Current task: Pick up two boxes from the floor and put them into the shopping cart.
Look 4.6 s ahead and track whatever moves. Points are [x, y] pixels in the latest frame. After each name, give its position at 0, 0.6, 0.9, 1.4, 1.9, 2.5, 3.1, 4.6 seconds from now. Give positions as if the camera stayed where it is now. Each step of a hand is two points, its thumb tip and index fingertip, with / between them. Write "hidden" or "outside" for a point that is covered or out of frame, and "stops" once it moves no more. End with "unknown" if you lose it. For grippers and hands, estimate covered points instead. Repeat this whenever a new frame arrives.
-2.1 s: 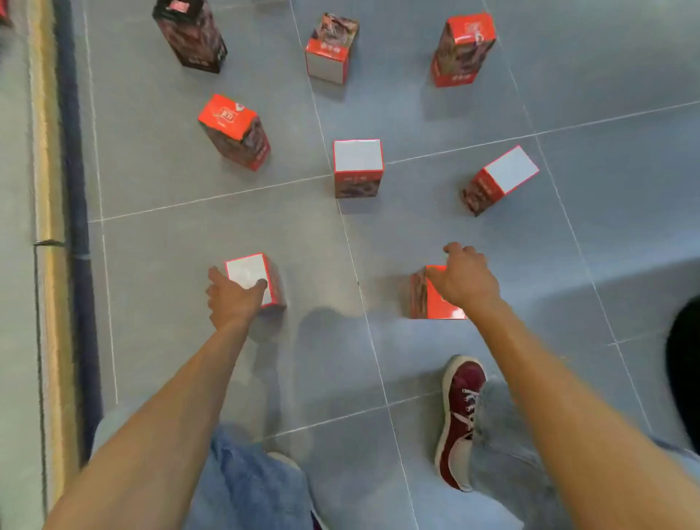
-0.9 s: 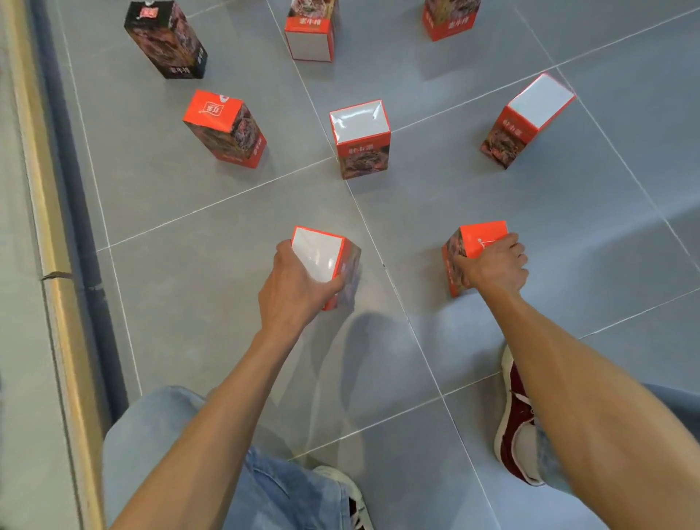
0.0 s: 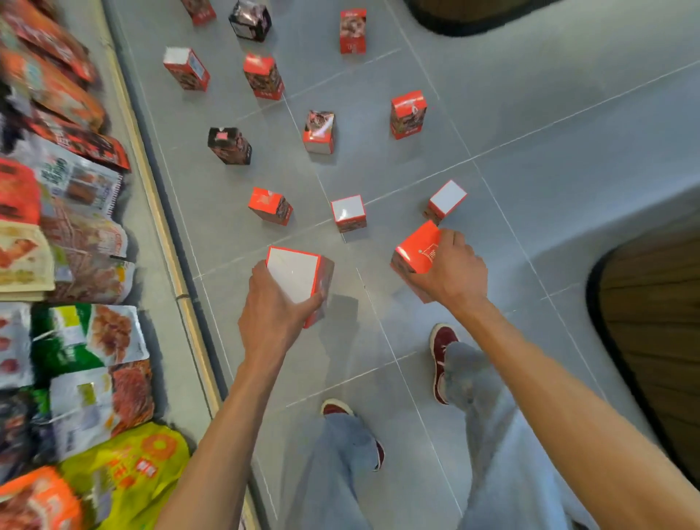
red snack box with white end up: [297, 284] [455, 226] [688, 311] outside outside outside outside outside
red snack box with red logo top: [419, 258] outside outside hidden hidden hidden outside outside
left hand: [325, 288]/[271, 265] [562, 251]/[460, 189] outside unknown
right hand: [399, 261]/[442, 241] outside outside unknown

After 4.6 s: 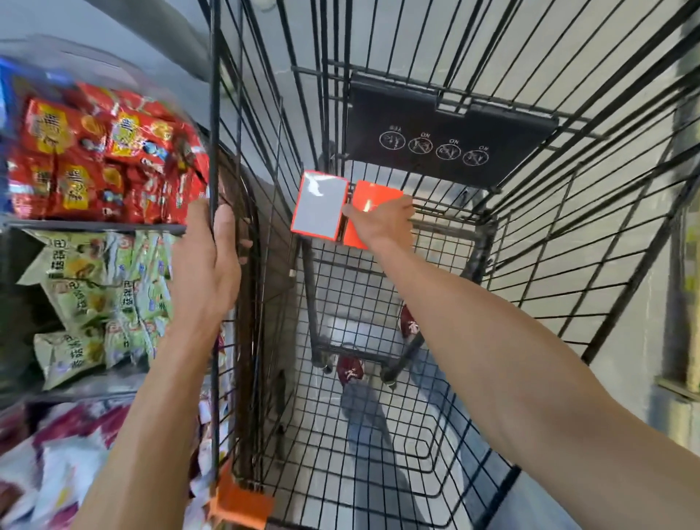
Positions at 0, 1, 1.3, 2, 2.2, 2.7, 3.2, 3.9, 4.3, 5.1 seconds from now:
left hand: [223, 212]/[238, 211] [253, 258]/[232, 204] [396, 375]/[384, 292] outside outside outside outside outside outside outside
right hand: [342, 206]/[400, 202] [482, 266]/[508, 232] [596, 451]/[639, 417] outside outside outside outside outside outside outside

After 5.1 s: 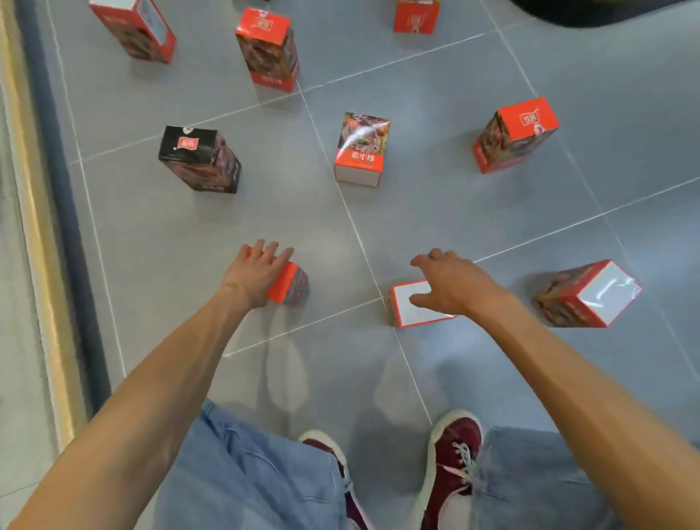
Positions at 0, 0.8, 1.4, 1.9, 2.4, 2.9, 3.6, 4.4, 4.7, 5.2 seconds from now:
red snack box with red logo top: [287, 283] [320, 277] [342, 270] hidden hidden hidden hidden hidden hidden hidden
red snack box with white end up: [418, 304] [410, 304] [559, 268] hidden hidden hidden hidden hidden hidden hidden
left hand: [264, 298]/[287, 249] [331, 303]/[303, 241] [405, 326]/[307, 139] unknown
right hand: [412, 295]/[415, 259] [414, 332]/[407, 282] [523, 311]/[595, 209] unknown

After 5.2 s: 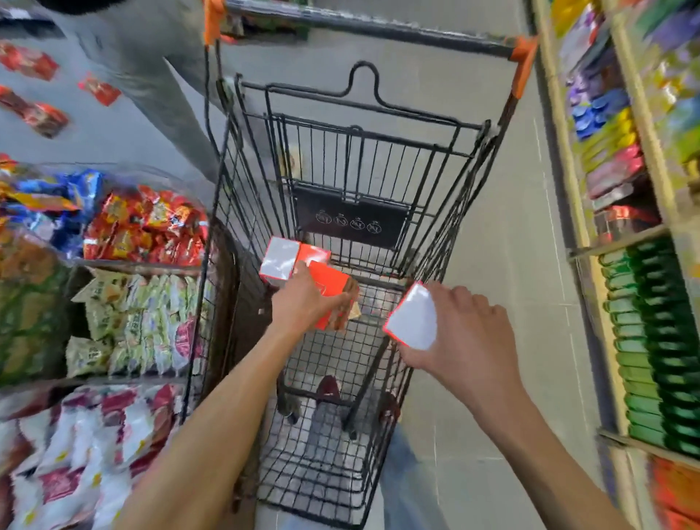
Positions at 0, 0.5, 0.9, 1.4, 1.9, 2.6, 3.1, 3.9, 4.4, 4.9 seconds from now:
red snack box with red logo top: [330, 293] [341, 274] [339, 282] [350, 277] [350, 277] [350, 277] [350, 277] [350, 277] [350, 277] hidden
red snack box with white end up: [415, 321] [414, 298] [417, 308] [399, 297] [370, 273] [388, 284] [390, 273] [385, 279] [385, 279] hidden
left hand: [351, 294]/[308, 271] [364, 267]/[323, 246] [361, 278]/[319, 253] [270, 249]/[262, 234] [208, 249]/[209, 250] [219, 249]/[228, 255] [228, 249]/[238, 254] [231, 276]/[212, 263] [388, 306]/[383, 284] outside
right hand: [399, 348]/[429, 295] [400, 311]/[426, 260] [398, 318]/[427, 268] [376, 314]/[403, 266] [332, 258]/[378, 244] [359, 258]/[409, 260] [364, 258]/[402, 258] [355, 293]/[381, 294] [443, 394]/[474, 369] outside

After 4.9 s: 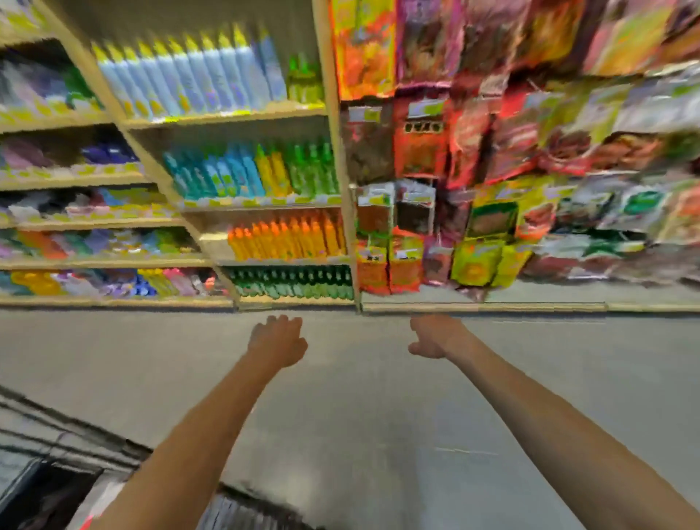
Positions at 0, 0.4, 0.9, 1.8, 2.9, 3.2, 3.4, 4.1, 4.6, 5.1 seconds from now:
left hand: [303, 337]/[295, 327] [526, 312]/[515, 303] outside outside outside outside outside outside outside outside
right hand: [410, 347]/[417, 331] [660, 382]/[672, 374] outside outside outside outside outside outside outside outside

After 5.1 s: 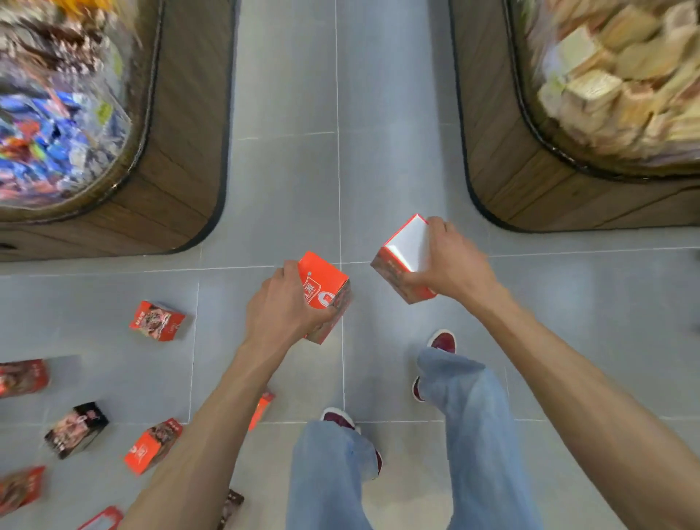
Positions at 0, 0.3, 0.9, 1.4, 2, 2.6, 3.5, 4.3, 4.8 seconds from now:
red snack box with red logo top: [323, 295] [484, 166] outside outside outside outside outside outside outside
red snack box with white end up: [402, 258] [578, 185] outside outside outside outside outside outside outside
left hand: [339, 304]/[300, 268] [506, 183]/[443, 134] outside outside outside outside outside outside outside
right hand: [390, 271]/[426, 227] [598, 172]/[646, 126] outside outside outside outside outside outside outside

